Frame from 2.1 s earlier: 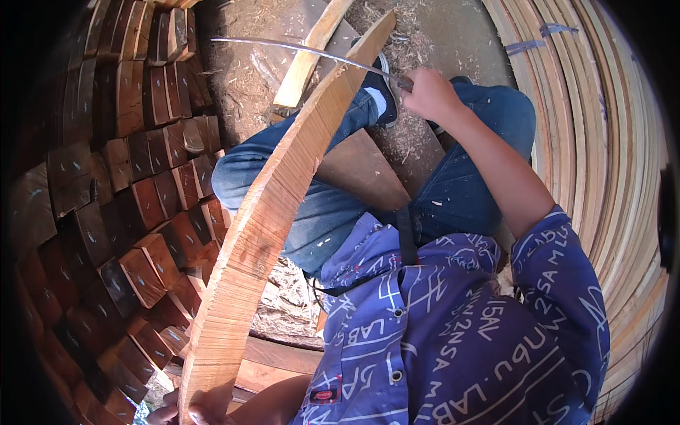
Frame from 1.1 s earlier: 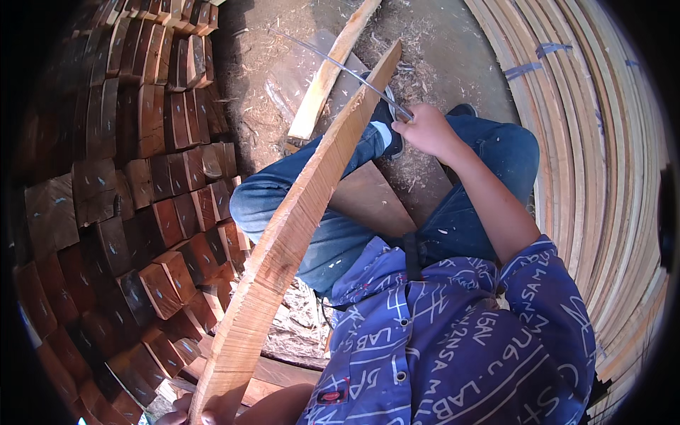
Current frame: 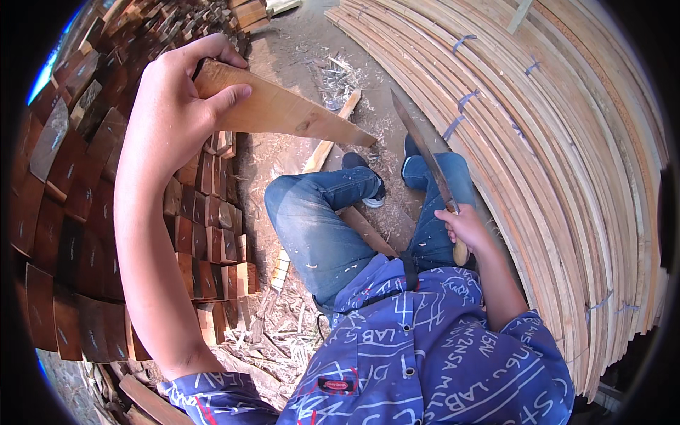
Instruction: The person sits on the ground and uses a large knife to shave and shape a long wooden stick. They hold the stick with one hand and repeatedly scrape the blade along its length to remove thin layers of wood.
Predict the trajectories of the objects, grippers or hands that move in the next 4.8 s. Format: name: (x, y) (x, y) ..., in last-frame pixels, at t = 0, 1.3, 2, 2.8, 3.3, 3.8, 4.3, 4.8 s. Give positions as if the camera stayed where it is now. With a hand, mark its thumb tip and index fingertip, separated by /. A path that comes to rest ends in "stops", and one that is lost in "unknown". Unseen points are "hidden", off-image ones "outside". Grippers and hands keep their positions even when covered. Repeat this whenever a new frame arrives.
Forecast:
long tapered wooden stick: (285, 112) (342, 31) (337, 134) (346, 120) (329, 124) (328, 134) (341, 139) (342, 137)
large knife (machete): (430, 165) (448, 162) (398, 147) (321, 150) (302, 151) (301, 162) (295, 188) (282, 205)
left hand: (239, 92)/(229, 74) (305, 33)/(308, 12) (304, 214)/(297, 203) (334, 207)/(306, 178) (269, 188)/(271, 181) (283, 208)/(285, 195) (304, 212)/(307, 210) (297, 210)/(300, 202)
right hand: (437, 212)/(444, 218) (448, 205)/(456, 217) (404, 200)/(413, 210) (380, 188)/(387, 189) (371, 183)/(373, 181) (373, 188)/(376, 185) (386, 198)/(388, 190) (378, 206)/(380, 198)

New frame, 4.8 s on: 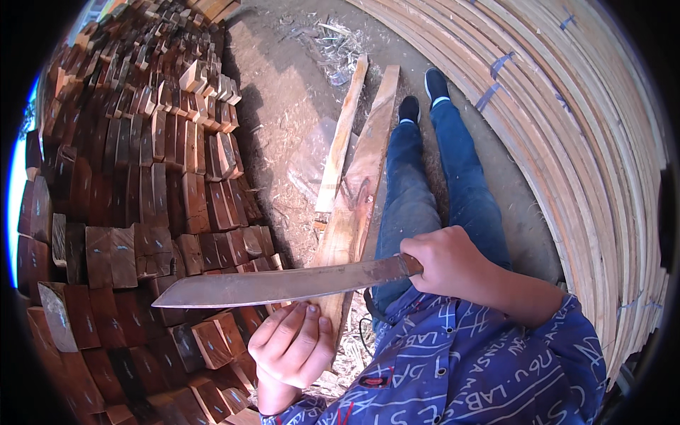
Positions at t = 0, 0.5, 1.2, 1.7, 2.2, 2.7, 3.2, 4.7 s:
long tapered wooden stick: (355, 202) (352, 209) (353, 209) (351, 202) (333, 210) (335, 237) (343, 243) (323, 238)
large knife (machete): (303, 284) (303, 253) (305, 267) (385, 145) (397, 167) (365, 191) (334, 222) (443, 180)
left hand: (321, 323)/(322, 324) (323, 323)/(324, 323) (328, 326)/(328, 322) (322, 326)/(320, 322) (310, 304)/(285, 306) (339, 306)/(314, 310) (353, 314)/(332, 316) (291, 312)/(280, 301)
right hand: (412, 263)/(414, 251) (408, 263)/(409, 252) (416, 248)/(417, 237) (431, 195)/(437, 195) (426, 231)/(437, 233) (425, 262)/(436, 267) (416, 281)/(429, 289) (465, 266)/(475, 265)

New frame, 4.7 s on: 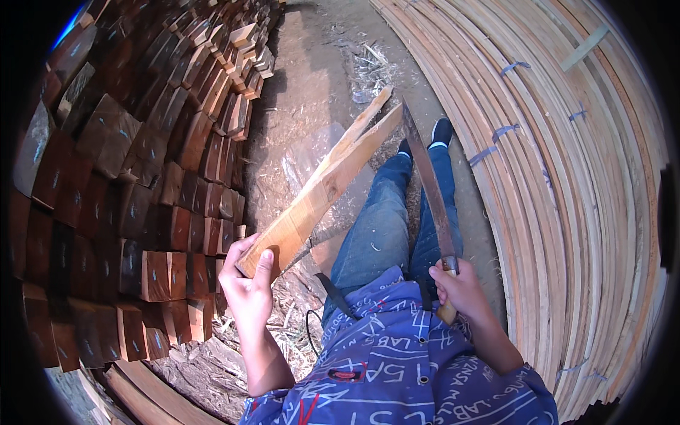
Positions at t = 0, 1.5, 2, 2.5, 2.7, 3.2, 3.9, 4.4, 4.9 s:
long tapered wooden stick: (322, 193) (373, 238) (379, 234) (379, 230) (377, 224) (365, 222) (364, 224) (356, 227) (351, 230)
large knife (machete): (430, 191) (290, 233) (283, 256) (315, 221) (313, 219) (267, 255) (342, 192) (309, 192) (297, 203)
left hand: (266, 251)/(257, 239) (342, 306)/(326, 308) (345, 308)/(326, 307) (348, 309)/(323, 308) (342, 305)/(309, 306) (323, 303)/(292, 308) (324, 294)/(297, 297) (314, 294)/(285, 298) (312, 291)/(285, 297)
right hand: (430, 270)/(438, 273) (379, 308)/(391, 299) (382, 317)/(394, 303) (390, 301)/(403, 290) (387, 301)/(398, 295) (374, 313)/(380, 287) (387, 272)/(398, 273) (375, 256)/(385, 250) (373, 260)/(384, 257)

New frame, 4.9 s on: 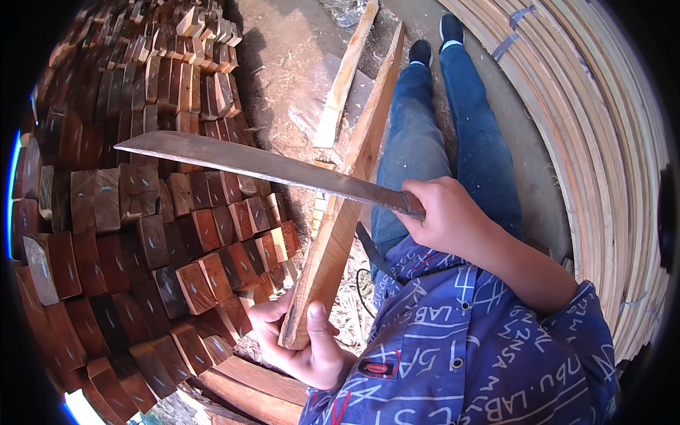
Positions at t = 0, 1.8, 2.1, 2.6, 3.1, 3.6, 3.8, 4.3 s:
long tapered wooden stick: (346, 197) (347, 204) (348, 193) (333, 175) (323, 177) (319, 176) (325, 179) (341, 195)
large knife (machete): (287, 172) (303, 161) (391, 92) (405, 94) (258, 168) (297, 115) (251, 202) (268, 249)
left hand: (310, 296)/(286, 304) (310, 297)/(293, 301) (310, 295)/(295, 300) (303, 290)/(280, 295) (288, 289)/(268, 291) (273, 291)/(262, 292) (270, 292)/(264, 292) (307, 306)/(296, 303)
right hand: (399, 212)/(412, 205) (392, 218)/(407, 214) (441, 155)/(447, 156) (436, 166)/(449, 179) (373, 187)/(394, 184) (382, 168)/(407, 183) (343, 216)/(377, 207) (365, 249)/(394, 231)

